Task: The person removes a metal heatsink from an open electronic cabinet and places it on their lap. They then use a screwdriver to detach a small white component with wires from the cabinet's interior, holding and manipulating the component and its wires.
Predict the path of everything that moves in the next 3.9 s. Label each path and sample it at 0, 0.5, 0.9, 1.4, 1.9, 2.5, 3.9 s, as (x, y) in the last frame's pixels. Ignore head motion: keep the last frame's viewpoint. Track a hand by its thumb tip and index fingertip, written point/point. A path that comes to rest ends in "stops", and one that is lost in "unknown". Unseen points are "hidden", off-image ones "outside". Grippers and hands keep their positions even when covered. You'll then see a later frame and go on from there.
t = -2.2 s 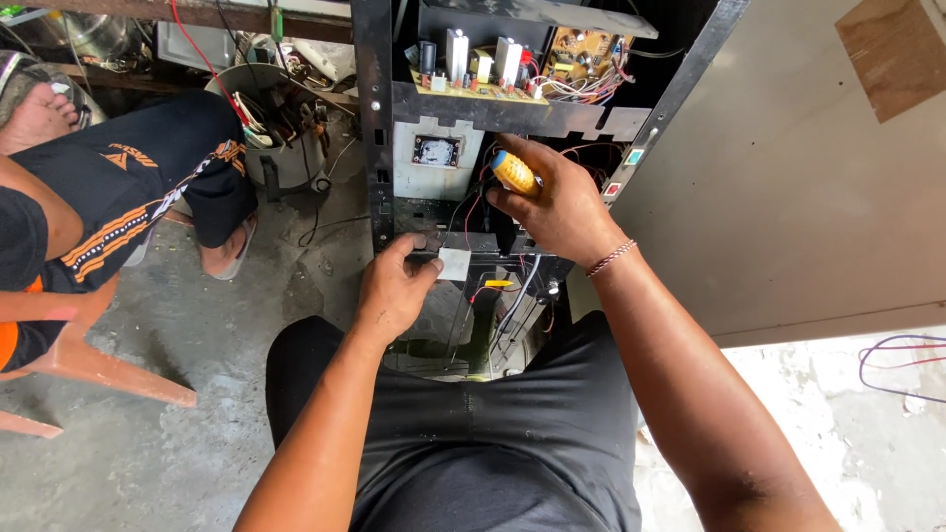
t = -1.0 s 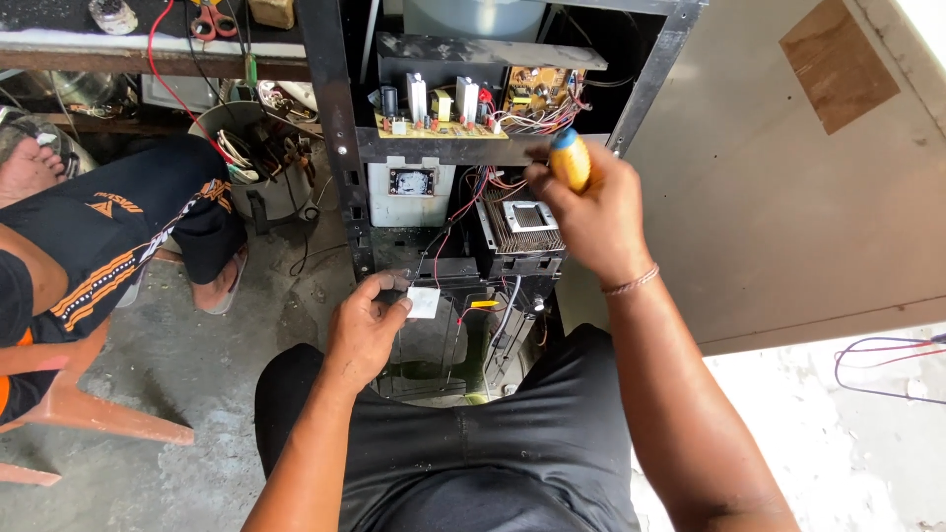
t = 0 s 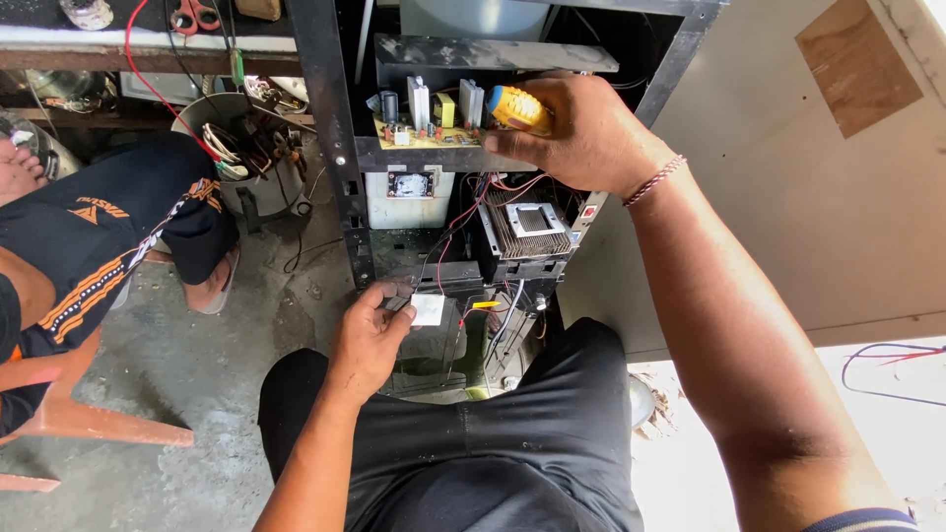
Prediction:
white square Peltier module with wires: (427, 310) (421, 314) (419, 325) (412, 331) (408, 333) (401, 332) (402, 343)
yellow screwdriver with blue cap: (522, 111) (558, 128) (511, 219) (504, 210) stops
left hand: (411, 310)/(413, 294) (405, 314)/(406, 296) (399, 328)/(400, 307) (394, 331)/(397, 321) (394, 334)/(395, 322) (386, 332)/(387, 319) (386, 345)/(391, 333)
right hand: (485, 143)/(535, 140) (512, 150)/(531, 120) (474, 237)/(482, 184) (471, 223)/(472, 187) (477, 220)/(486, 183) (478, 218)/(476, 217) (481, 225)/(480, 189)

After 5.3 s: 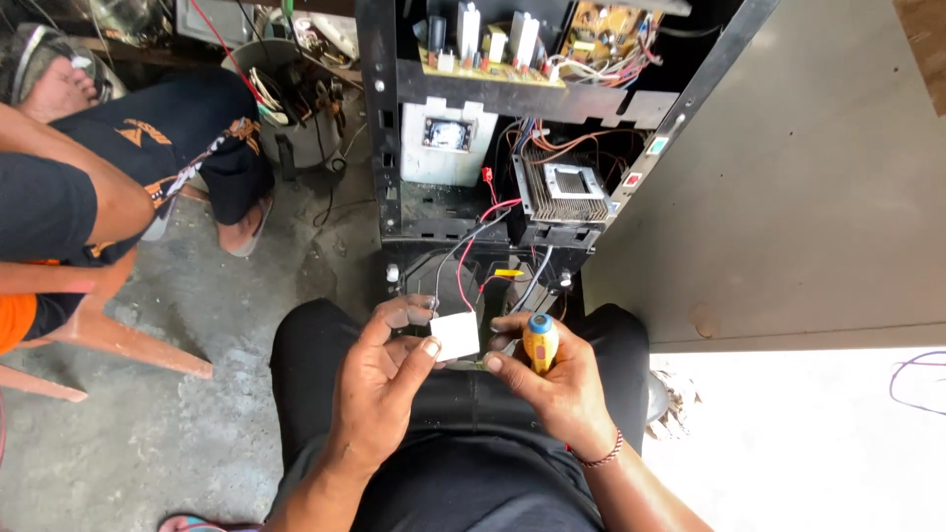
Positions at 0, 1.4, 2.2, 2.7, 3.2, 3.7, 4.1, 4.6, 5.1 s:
white square Peltier module with wires: (455, 335) (471, 350) (487, 365) (494, 370) (495, 377) (488, 392) (464, 357) (473, 362) (478, 368)
yellow screwdriver with blue cap: (541, 344) (558, 354) (532, 385) (531, 394) (544, 402) (541, 412) (574, 362) (571, 362) (580, 354)
left hand: (433, 344)/(431, 324) (451, 359)/(449, 336) (466, 367)/(469, 348) (472, 375)/(476, 354) (474, 384)/(483, 350) (477, 416)/(505, 378) (473, 375)/(450, 335) (479, 374)/(457, 339) (487, 380)/(463, 344)
right hand: (489, 361)/(495, 329) (501, 375)/(510, 344) (491, 389)/(496, 339) (497, 389)/(497, 348) (497, 393)/(503, 357) (490, 412)/(494, 370) (526, 384)/(522, 350) (524, 382)/(520, 347) (531, 361)/(531, 355)

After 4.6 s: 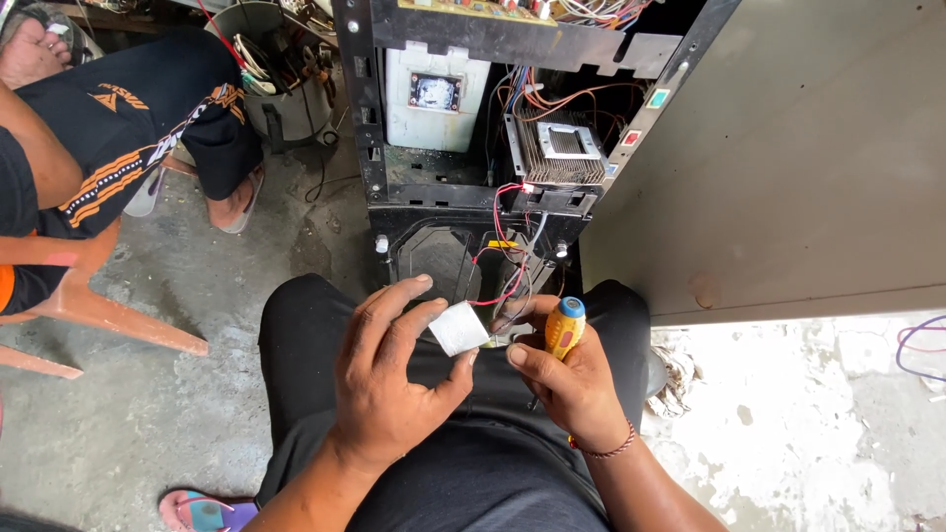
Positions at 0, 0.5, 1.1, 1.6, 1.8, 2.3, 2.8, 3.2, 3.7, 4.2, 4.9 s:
white square Peltier module with wires: (458, 328) (465, 335) (466, 336) (466, 336) (466, 334) (471, 340) (477, 344) (476, 341) (469, 334) (476, 341) (465, 337)
yellow screwdriver with blue cap: (563, 330) (572, 321) (572, 321) (571, 322) (571, 320) (551, 329) (551, 331) (553, 328) (556, 323) (546, 325) (566, 353)
left hand: (465, 340)/(440, 304) (473, 347)/(447, 309) (473, 349)/(447, 311) (473, 347)/(449, 308) (476, 347)/(450, 307) (480, 352)/(458, 313) (480, 350)/(466, 320) (480, 348)/(465, 316) (480, 344)/(454, 309) (479, 346)/(461, 318) (478, 346)/(450, 315)
right hand: (513, 350)/(510, 315) (522, 329)/(521, 323) (521, 329)/(523, 319) (520, 329)/(521, 320) (520, 329)/(522, 318) (500, 343)/(503, 344) (494, 344)/(500, 328) (494, 342)/(499, 325) (499, 341)/(496, 320) (482, 349)/(497, 323) (511, 349)/(528, 279)

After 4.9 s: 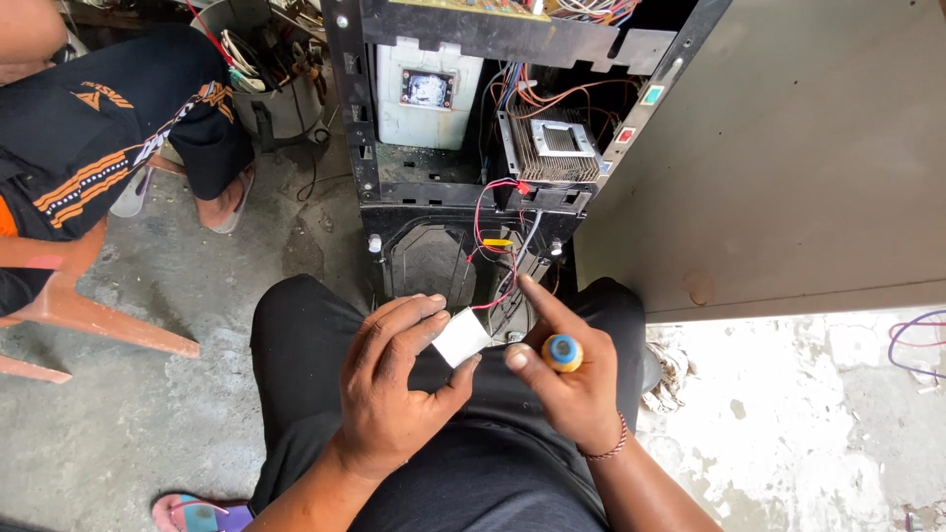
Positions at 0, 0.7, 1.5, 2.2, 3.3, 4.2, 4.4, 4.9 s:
white square Peltier module with wires: (460, 338) (451, 334) (434, 336) (433, 352) (433, 353) (426, 315) (422, 311) (420, 309)
yellow screwdriver with blue cap: (562, 353) (584, 345) (554, 225) (532, 271) (581, 269) (711, 263) (730, 267) (724, 274)
left hand: (473, 347)/(444, 317) (467, 346)/(435, 314) (449, 347)/(417, 316) (450, 366)/(413, 326) (449, 372)/(409, 330) (439, 344)/(414, 299) (436, 338)/(407, 295) (434, 336)/(408, 290)
right hand: (507, 350)/(523, 279) (527, 341)/(524, 295) (523, 219)/(523, 214) (495, 279)/(493, 264) (534, 272)/(542, 268) (651, 248)/(658, 242) (664, 254)/(672, 243) (659, 253)/(665, 249)

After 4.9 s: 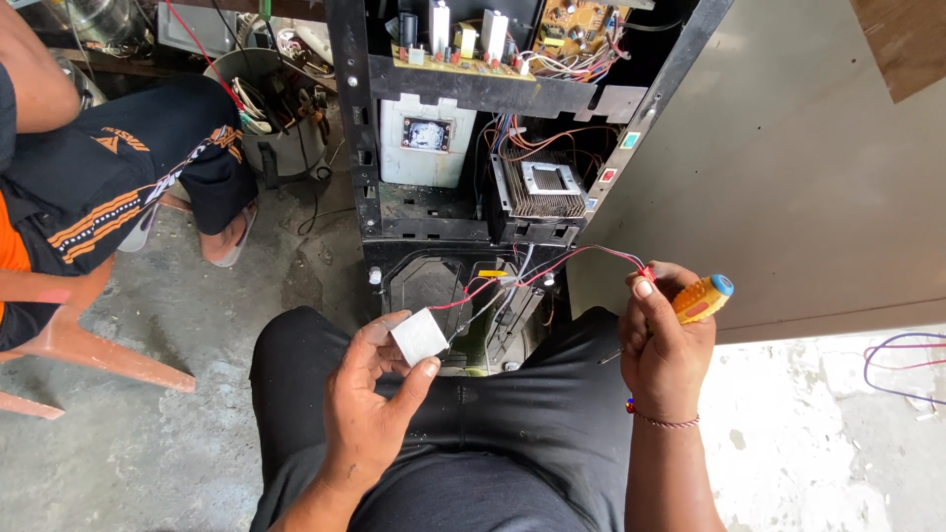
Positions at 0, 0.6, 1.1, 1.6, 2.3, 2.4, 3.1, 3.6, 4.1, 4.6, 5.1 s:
yellow screwdriver with blue cap: (701, 300) (694, 303) (696, 308) (716, 308) (721, 306) (721, 306) (721, 310) (721, 310) (719, 312) (717, 317) (723, 331)
left hand: (431, 363)/(407, 319) (427, 362)/(405, 318) (427, 362)/(406, 317) (427, 360)/(408, 315) (425, 359)/(407, 312) (425, 358)/(405, 312) (424, 360)/(405, 312) (425, 361)/(408, 314) (426, 366)/(414, 327) (414, 356)/(427, 330) (407, 344)/(439, 341)
right hand: (640, 281)/(646, 277) (637, 284)/(643, 279) (634, 291)/(643, 279) (653, 287)/(662, 275) (657, 286)/(665, 275) (658, 285)/(665, 274) (660, 289)/(667, 276) (658, 289)/(666, 278) (656, 292)/(664, 278) (653, 296)/(665, 281) (655, 298)/(673, 296)

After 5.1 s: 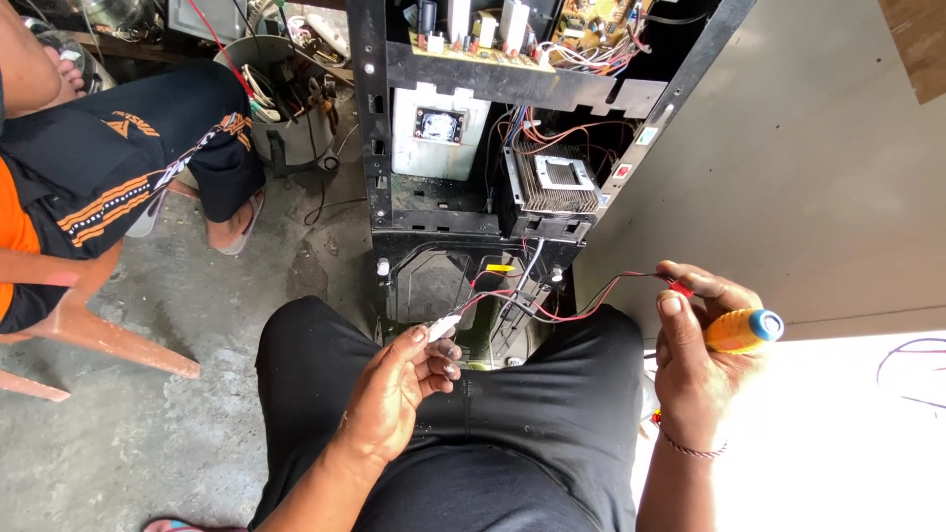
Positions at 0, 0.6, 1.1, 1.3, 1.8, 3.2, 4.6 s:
white square Peltier module with wires: (440, 328) (438, 325) (434, 328) (434, 328) (432, 328) (429, 328) (475, 399)
yellow screwdriver with blue cap: (742, 331) (748, 334) (749, 339) (749, 340) (748, 341) (739, 340) (766, 250)
left hand: (418, 335)/(450, 333) (413, 330)/(451, 328) (411, 324)/(455, 332) (410, 325)/(453, 333) (408, 326)/(453, 331) (405, 326)/(449, 332) (498, 361)/(503, 344)
right hand: (673, 296)/(691, 294) (677, 298)/(695, 293) (679, 302)/(700, 299) (680, 306)/(700, 301) (676, 306)/(698, 300) (667, 314)/(686, 306) (655, 244)/(677, 226)

